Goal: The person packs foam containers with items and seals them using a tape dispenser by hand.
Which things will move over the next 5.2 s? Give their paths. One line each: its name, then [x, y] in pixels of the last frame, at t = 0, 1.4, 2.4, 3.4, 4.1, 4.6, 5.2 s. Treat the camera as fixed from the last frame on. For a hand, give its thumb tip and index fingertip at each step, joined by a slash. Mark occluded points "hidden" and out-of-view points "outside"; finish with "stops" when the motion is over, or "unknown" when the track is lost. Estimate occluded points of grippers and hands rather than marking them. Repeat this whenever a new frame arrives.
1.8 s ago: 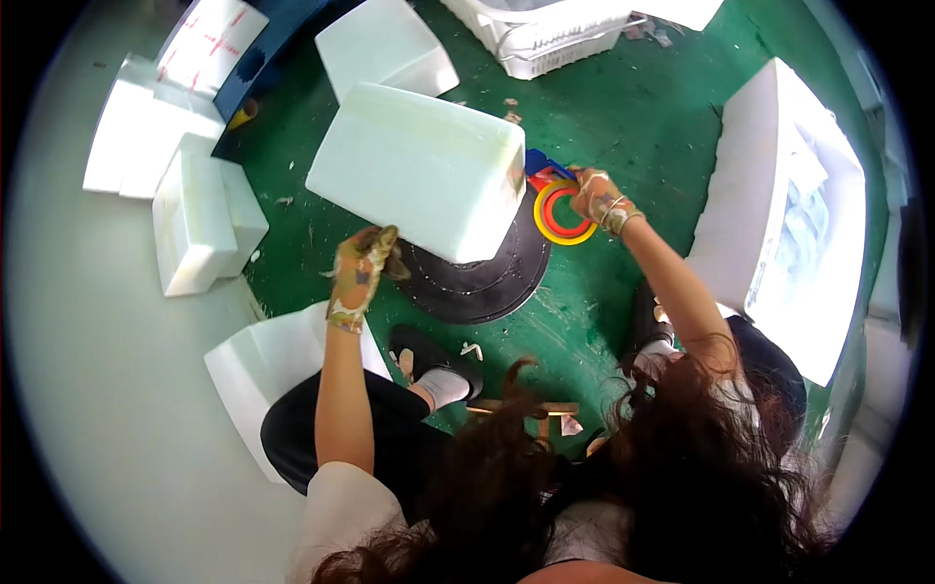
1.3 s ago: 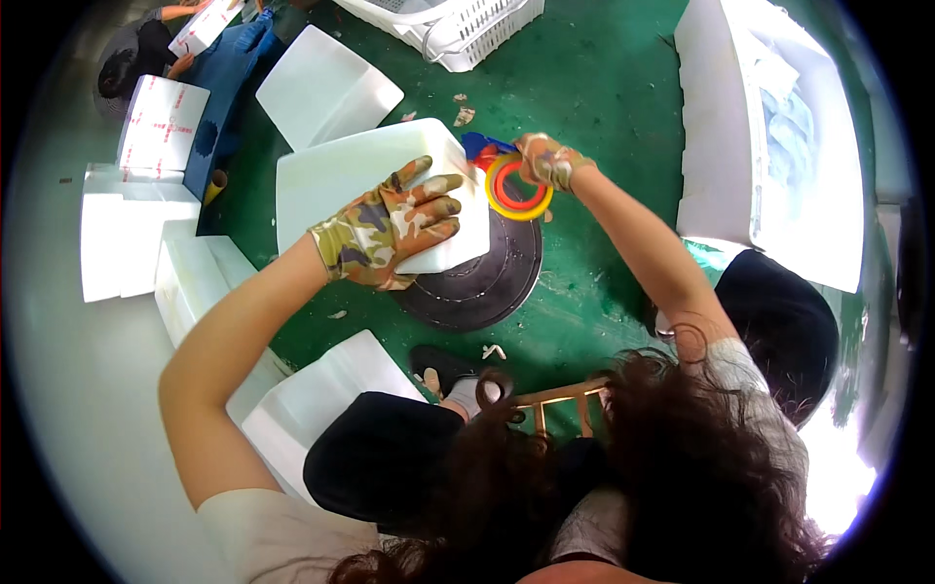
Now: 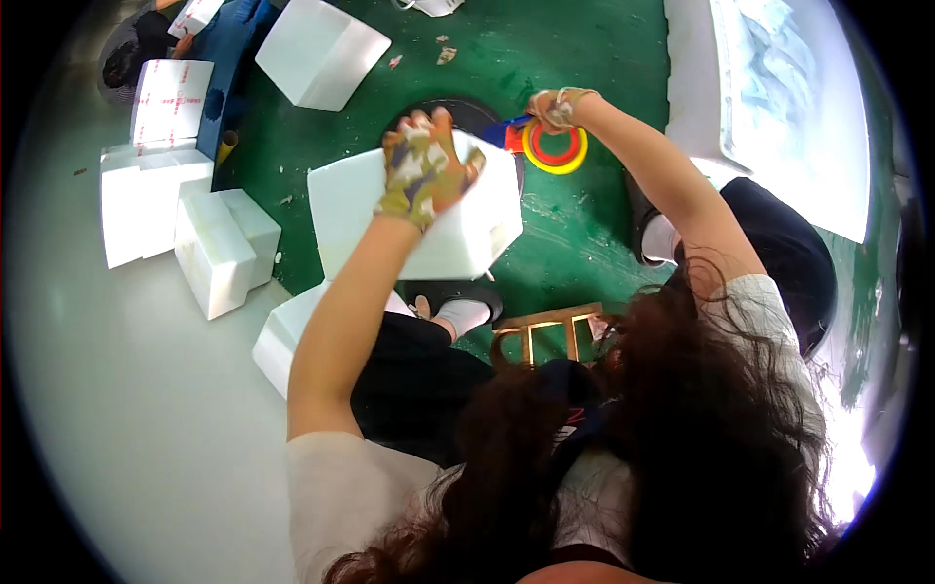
white foam box with taped lid: [412, 212] [422, 156] [400, 131] [365, 134] [401, 179] [401, 189] [386, 181]
blue and orange tape dispenser with yellow roll: [541, 142] [554, 249] [590, 136] [436, 72] [442, 100] [428, 106] [477, 146]
round black turntable: [453, 164] [451, 188] [451, 188] [451, 188] [470, 178] [478, 185] [454, 168]
left hand: [471, 151]/[442, 126] [407, 46]/[385, 35] [543, 248]/[541, 220] [361, 208]/[326, 186] [315, 101]/[307, 101] [366, 83]/[374, 90] [484, 225]/[479, 192]
right hand: [546, 127]/[534, 120] [571, 242]/[562, 231] [612, 136]/[606, 116] [455, 67]/[430, 40] [453, 92]/[456, 86] [443, 99]/[447, 93] [471, 127]/[461, 127]

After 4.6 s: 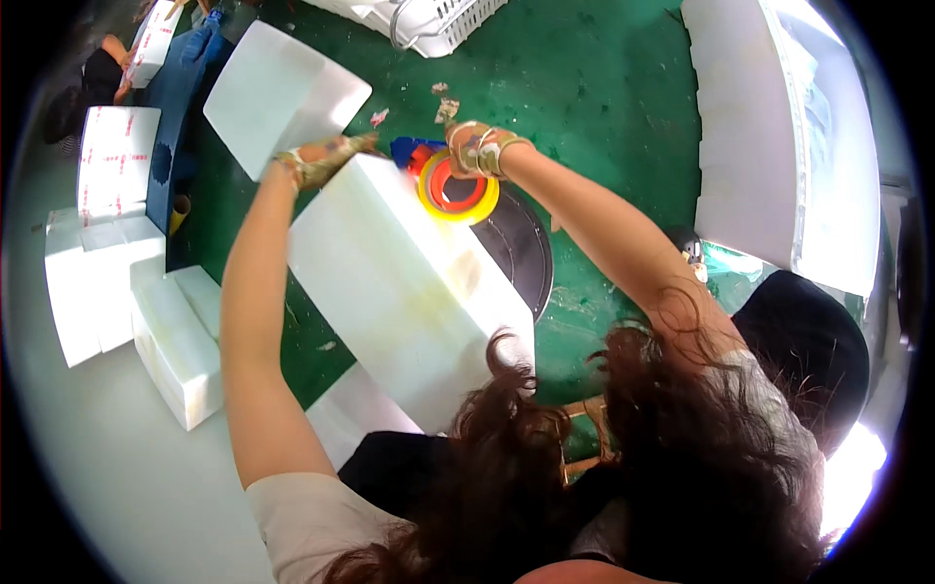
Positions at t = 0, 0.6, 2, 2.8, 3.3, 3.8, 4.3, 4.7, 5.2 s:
white foam box with taped lid: [409, 285] [403, 292] [440, 282] [441, 279] [425, 241] [419, 273] [182, 324] [146, 367] [146, 367]
blue and orange tape dispenser with yellow roll: [446, 178] [502, 228] [639, 274] [575, 321] [593, 187] [570, 218] [272, 307] [311, 364] [273, 387]
white foam box with netted produce: [351, 413] [351, 413] [351, 413] [351, 413] [351, 413] [351, 413] [351, 413] [351, 413] [365, 432]
white foam lid: [285, 497] [285, 497] [285, 497] [285, 497] [285, 497] [285, 497] [285, 497] [285, 497] [332, 482]
round black turntable: [489, 263] [466, 248] [472, 287] stops
left hand: [362, 142]/[369, 149] [536, 351]/[532, 313] [525, 205]/[504, 179] [521, 186]/[497, 165] [411, 340]/[404, 322] [328, 329]/[327, 319] [101, 367]/[110, 371] [211, 463]/[194, 468] [361, 534]/[359, 517]
right hand: [467, 170]/[469, 160] [497, 205]/[480, 202] [646, 260]/[622, 241] [586, 299]/[565, 291] [596, 197]/[579, 179] [564, 226]/[538, 201] [263, 313]/[245, 316] [316, 378]/[300, 368] [280, 412]/[265, 394]

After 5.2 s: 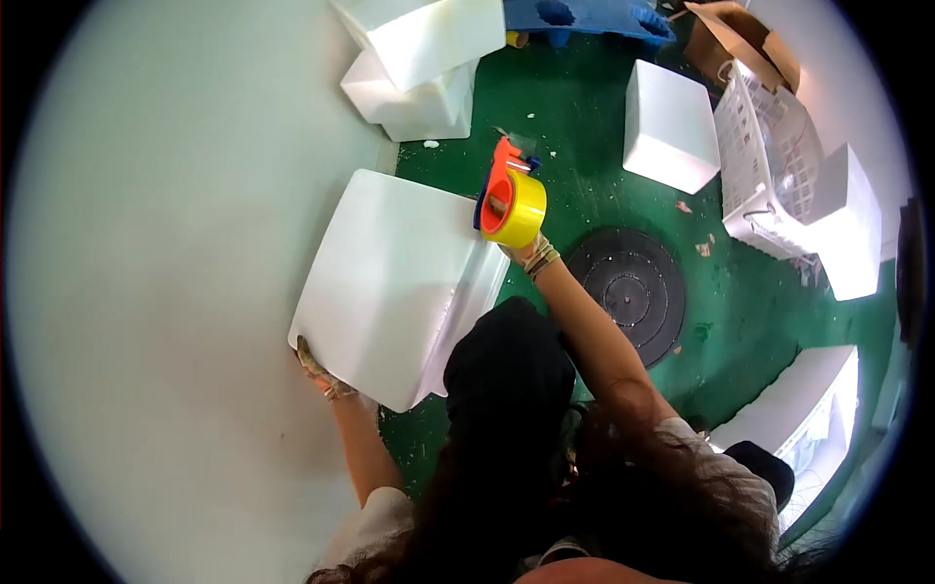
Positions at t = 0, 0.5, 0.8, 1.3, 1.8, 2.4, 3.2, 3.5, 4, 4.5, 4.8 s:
blue and orange tape dispenser with yellow roll: [510, 196] [722, 351] [713, 368] [703, 381] [712, 381] stops
white foam box with netted produce: [416, 295] [625, 247] [627, 298] [656, 303] [649, 307] stops
white foam lid: [380, 285] [642, 240] [645, 293] [667, 301] [653, 288] [653, 288] [626, 277] [661, 254] [612, 151] [647, 262] [640, 295]
clear plastic ice pack: hidden hidden hidden hidden hidden [805, 416] [713, 328] [783, 321] [621, 276] hidden hidden
left hand: [302, 343]/[313, 331] [586, 137]/[581, 132] [579, 214]/[577, 209] [633, 354]/[664, 308] [623, 342]/[647, 303] [613, 347]/[638, 306] [570, 297]/[548, 296] [601, 224]/[581, 229] [539, 182]/[545, 186] [565, 263]/[560, 260] [558, 276]/[545, 269]
right hand: [489, 208]/[496, 188] [714, 337]/[717, 332] [711, 372]/[712, 366] [700, 390]/[702, 392] [779, 453]/[787, 452] [793, 422]/[793, 420] [720, 341]/[716, 330] [777, 337]/[775, 326] [614, 279]/[623, 279] [735, 310]/[741, 311] [706, 304]/[718, 306]

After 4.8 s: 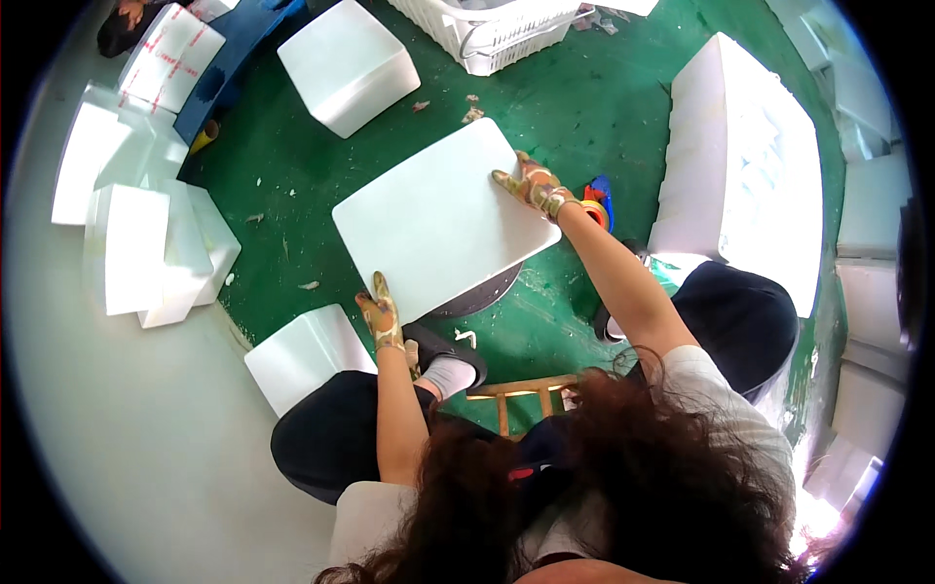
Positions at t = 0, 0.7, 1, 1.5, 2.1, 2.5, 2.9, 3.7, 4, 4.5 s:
blue and orange tape dispenser with yellow roll: [596, 206] [596, 206] [596, 206] [588, 202] [528, 139] [533, 142] [524, 143] [573, 196] [553, 170] [588, 259]
white foam box with netted produce: [449, 226] [453, 217] [457, 217] [453, 225] [468, 215] [466, 216] [463, 215] [421, 236] [441, 227] [454, 231]
white foam lid: [446, 219] [444, 214] [442, 219] [430, 232] [453, 223] [452, 223] [448, 222] [406, 247] [424, 231] [434, 232]
round black turntable: [465, 266] [465, 266] [465, 266] [465, 266] [465, 266] [465, 266] [465, 266] [446, 242] [456, 230] [467, 231]
left hand: [371, 281]/[365, 280] [383, 268]/[342, 257] [439, 149]/[416, 141] [424, 155]/[400, 150] [457, 158]/[435, 152] [458, 158]/[434, 153] [444, 149]/[418, 136] [389, 147]/[368, 138] [403, 186]/[375, 173] [503, 183]/[478, 158]
right hand: [499, 170]/[521, 151] [501, 165]/[516, 167] [530, 215]/[546, 221] [573, 193]/[593, 190] [538, 133]/[530, 121] [543, 134]/[527, 122] [536, 138]/[515, 121] [586, 184]/[563, 171] [560, 159]/[543, 150] [599, 248]/[581, 233]

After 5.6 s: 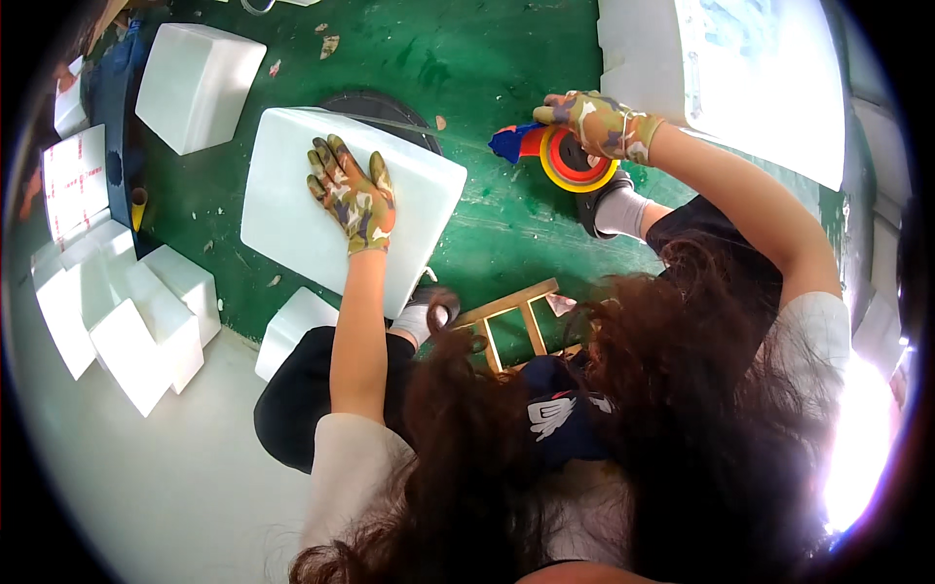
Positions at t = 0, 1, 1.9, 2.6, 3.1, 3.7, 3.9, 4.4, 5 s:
blue and orange tape dispenser with yellow roll: [560, 152] [571, 195] [367, 171] [408, 97] [404, 86] [473, 118] [459, 115] [429, 135] [502, 219]
white foam box with netted produce: [354, 207] [350, 216] [365, 176] [341, 196] [263, 230] [279, 220] [290, 231] [276, 259] [304, 244]
white foam lid: [349, 213] [345, 216] [361, 173] [313, 154] [315, 150] [226, 256] [240, 240] [289, 187] [379, 197]
round black turntable: [373, 161] [364, 179] [341, 233] [355, 210] [364, 196] [362, 188] [370, 180] [360, 190] [368, 184]
left hand: [377, 155]/[331, 139] [466, 175]/[447, 156] [380, 273]/[368, 264] [304, 306]/[308, 295] [368, 281]/[300, 190] [243, 108]/[220, 117] [176, 185]/[173, 201] [319, 225]/[286, 175] [235, 148]/[204, 159]
right hand: [579, 139]/[534, 121] [572, 179]/[564, 166] [400, 141]/[360, 128] [420, 83]/[381, 62] [402, 70]/[396, 68] [484, 92]/[441, 90] [457, 97]/[424, 86] [441, 115]/[401, 109] [518, 201]/[474, 198]

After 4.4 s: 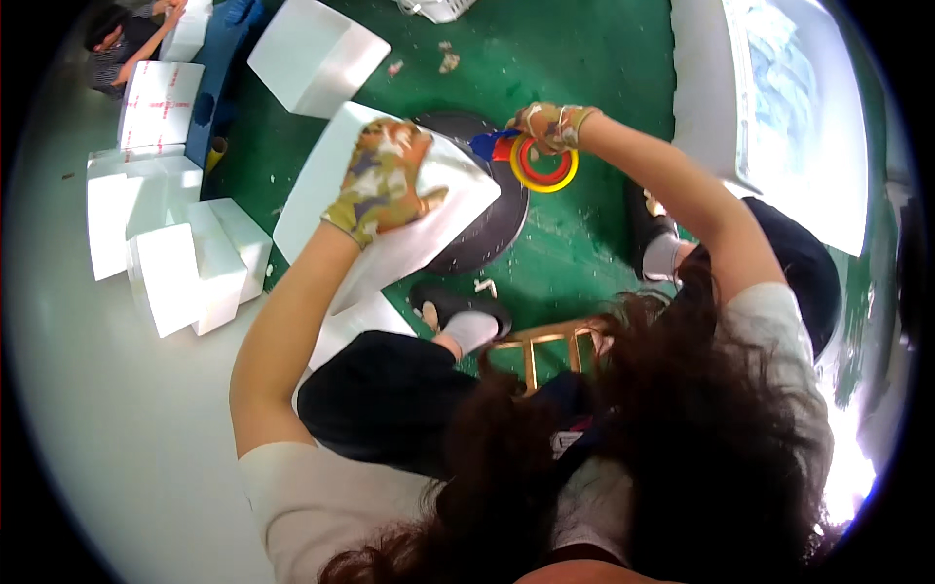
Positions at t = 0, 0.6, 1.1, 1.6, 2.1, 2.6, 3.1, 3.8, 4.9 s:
blue and orange tape dispenser with yellow roll: [530, 158] [578, 241] [522, 307] [633, 188] [429, 140] [444, 143] [463, 114] [613, 218] [497, 144]
white foam box with netted produce: [380, 212] [398, 216] [403, 209] [401, 210] [414, 179] [396, 184] [417, 203] [412, 188] [404, 189]
white foam lid: [416, 153] [480, 194] [483, 191] [471, 192] [461, 144] [441, 148] [459, 179] [421, 127] [449, 147]
round black turntable: [453, 191] [458, 191] [458, 191] [458, 191] [458, 191] [458, 191] [464, 196] [463, 168] [462, 181]
left hand: [439, 188]/[425, 138] [378, 105]/[343, 104] [372, 105]/[341, 108] [535, 244]/[511, 219] [408, 267]/[417, 256] [411, 282]/[409, 263] [335, 182]/[336, 192] [536, 196]/[521, 171] [489, 245]/[489, 209]
right hand: [545, 143]/[512, 130] [595, 228]/[557, 219] [524, 293]/[507, 287] [640, 169]/[633, 156] [463, 119]/[423, 91] [464, 135]/[434, 104] [466, 93]/[466, 87] [622, 205]/[591, 198] [501, 127]/[481, 122]

